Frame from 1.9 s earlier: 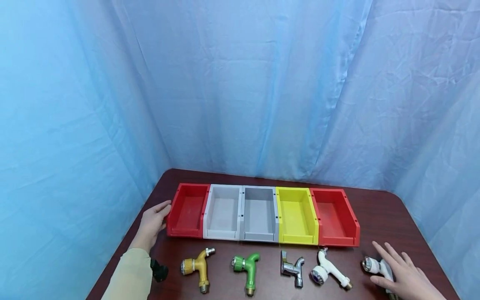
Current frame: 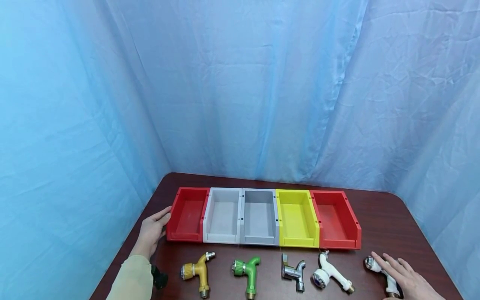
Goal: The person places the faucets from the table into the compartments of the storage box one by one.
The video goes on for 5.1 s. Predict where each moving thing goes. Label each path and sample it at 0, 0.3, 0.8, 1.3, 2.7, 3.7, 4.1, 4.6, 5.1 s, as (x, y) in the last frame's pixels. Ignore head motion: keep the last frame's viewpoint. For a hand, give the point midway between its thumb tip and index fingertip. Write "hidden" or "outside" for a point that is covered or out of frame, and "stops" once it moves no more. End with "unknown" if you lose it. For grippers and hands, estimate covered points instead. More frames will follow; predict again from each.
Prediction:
white faucet with chrome-capped knob: (387, 273) (386, 271) (385, 271) (384, 269) (385, 264) (384, 253) (381, 249) (375, 242) (367, 238)
right hand: (374, 272) (374, 268) (371, 266) (370, 266) (374, 263) (372, 253) (370, 251) (364, 245) (355, 241)

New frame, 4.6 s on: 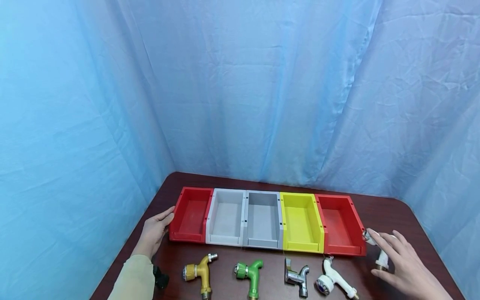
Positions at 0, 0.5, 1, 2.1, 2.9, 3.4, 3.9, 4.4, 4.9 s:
white faucet with chrome-capped knob: (383, 250) (375, 246) (368, 240) (354, 232) (348, 228) (346, 226) stops
right hand: (370, 252) (361, 248) (357, 244) (343, 235) (337, 231) (335, 229) stops

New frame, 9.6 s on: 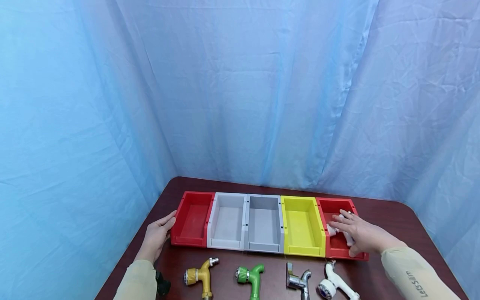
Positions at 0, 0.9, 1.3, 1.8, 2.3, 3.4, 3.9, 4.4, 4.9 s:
right hand: (338, 239) (341, 239) (342, 239) (343, 242) (344, 252) (342, 291) (339, 292) (335, 298) (332, 299)

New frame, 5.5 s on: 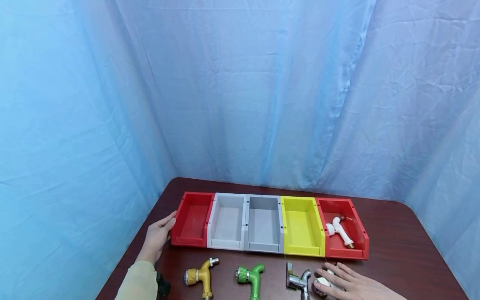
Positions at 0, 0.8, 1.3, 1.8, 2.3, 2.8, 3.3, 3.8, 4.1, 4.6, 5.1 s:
white faucet with chrome-capped knob: (334, 283) (334, 282) (334, 281) (332, 278) (331, 274) (331, 270) (330, 265) (328, 261) (328, 258) (324, 252) (321, 248)
right hand: outside (325, 299) (324, 296) (325, 293) (325, 291) (323, 284) (323, 278) (321, 273) (320, 271) (316, 266) (313, 261)

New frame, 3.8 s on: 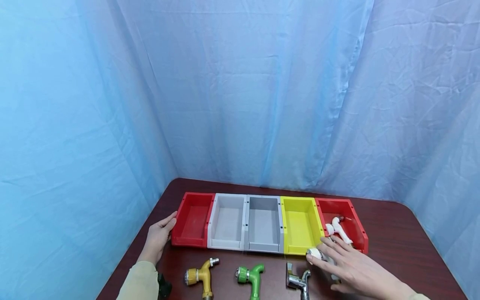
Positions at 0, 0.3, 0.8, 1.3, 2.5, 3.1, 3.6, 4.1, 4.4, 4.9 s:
white faucet with chrome-capped knob: (328, 260) (327, 257) (324, 252) (320, 247) (310, 237) (308, 232) (306, 230) (305, 229) stops
right hand: (321, 272) (319, 270) (315, 265) (312, 260) (305, 249) (303, 243) (301, 241) stops

